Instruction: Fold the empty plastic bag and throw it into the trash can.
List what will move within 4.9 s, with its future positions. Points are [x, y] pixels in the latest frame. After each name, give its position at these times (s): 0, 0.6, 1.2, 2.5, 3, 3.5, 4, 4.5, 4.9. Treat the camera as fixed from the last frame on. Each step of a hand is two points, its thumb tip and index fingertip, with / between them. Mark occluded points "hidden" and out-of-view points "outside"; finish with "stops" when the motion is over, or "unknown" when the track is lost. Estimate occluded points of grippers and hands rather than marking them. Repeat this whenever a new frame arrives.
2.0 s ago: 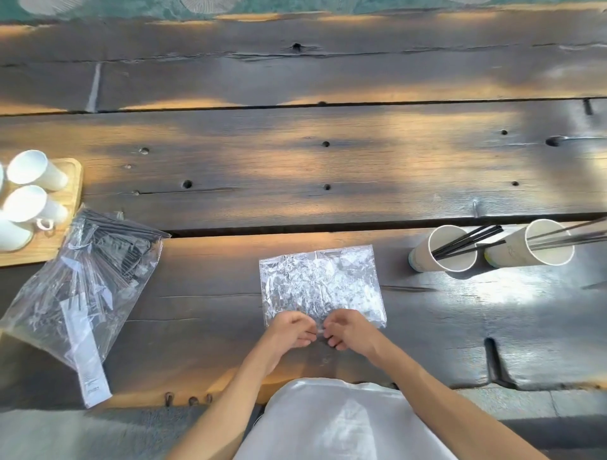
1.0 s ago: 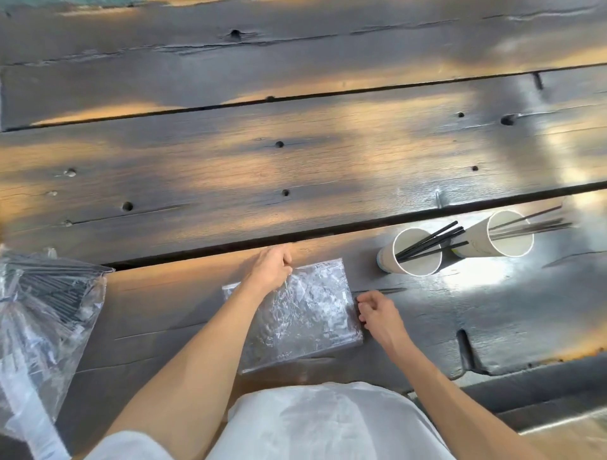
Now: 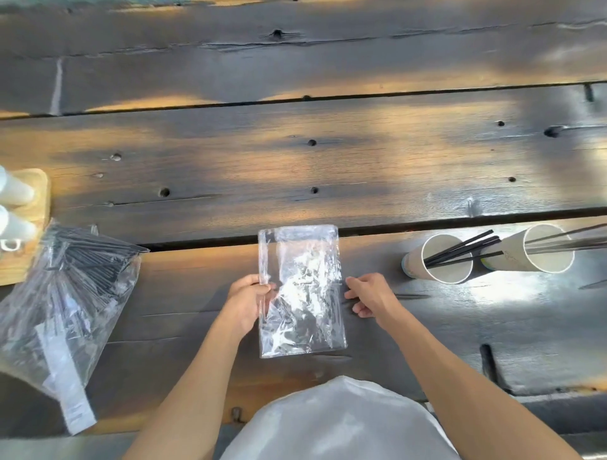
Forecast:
empty clear plastic bag: [302, 291] [306, 291] [314, 273] [321, 295] [316, 293] [312, 294] [320, 320] [303, 448] outside
left hand: [268, 294]/[272, 285] [267, 291]/[268, 291] [270, 273]/[271, 266] [266, 268]/[260, 261] [259, 272]/[257, 268] [264, 291]/[268, 286] [283, 358]/[286, 358] outside outside
right hand: [349, 278]/[349, 289] [339, 278]/[342, 285] [353, 260]/[352, 257] [354, 251]/[357, 254] [340, 264]/[341, 270] [350, 273]/[354, 282] [362, 312]/[361, 317] [333, 418]/[349, 429] [307, 458]/outside

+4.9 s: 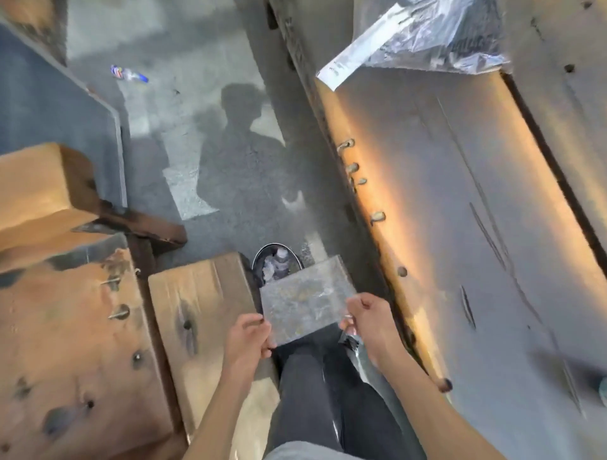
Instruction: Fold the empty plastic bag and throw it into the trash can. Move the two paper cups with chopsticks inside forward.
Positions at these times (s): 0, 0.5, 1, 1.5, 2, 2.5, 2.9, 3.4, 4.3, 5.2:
empty clear plastic bag: [307, 302] [284, 296] [278, 284] [276, 285] [279, 280] [279, 280] hidden hidden hidden hidden
paper cup with black chopsticks: [603, 391] [603, 391] [603, 391] [603, 391] [603, 391] [603, 391] [603, 391] [603, 391] [603, 391] outside
left hand: [266, 327]/[265, 324] [251, 305]/[257, 302] [253, 279]/[257, 273] [250, 275]/[257, 275] [260, 267]/[250, 263] [250, 233]/[213, 201] [392, 232]/[348, 137] outside outside outside
right hand: [351, 303]/[351, 313] [313, 304]/[308, 304] [298, 307]/[295, 307] [294, 309]/[292, 309] [294, 291]/[295, 294] [289, 228]/[311, 191] [456, 235]/[547, 171] outside outside outside

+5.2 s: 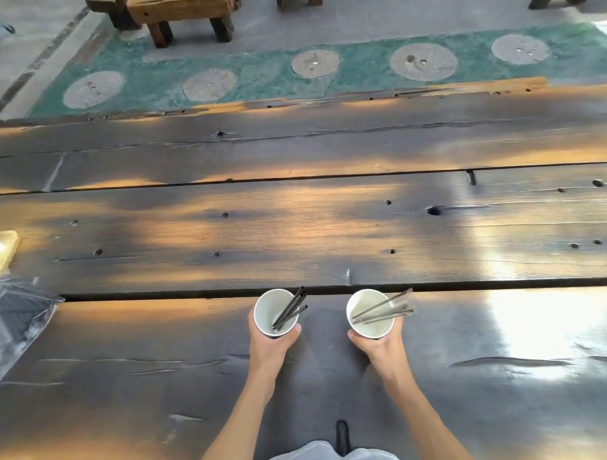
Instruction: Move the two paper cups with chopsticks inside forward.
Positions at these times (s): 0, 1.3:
paper cup with black chopsticks: [277, 316] [286, 149]
paper cup with wrapped chopsticks: [370, 317] [349, 144]
left hand: [302, 329]/[269, 304] [301, 153]/[279, 140]
right hand: [350, 334]/[373, 305] [335, 149]/[354, 133]

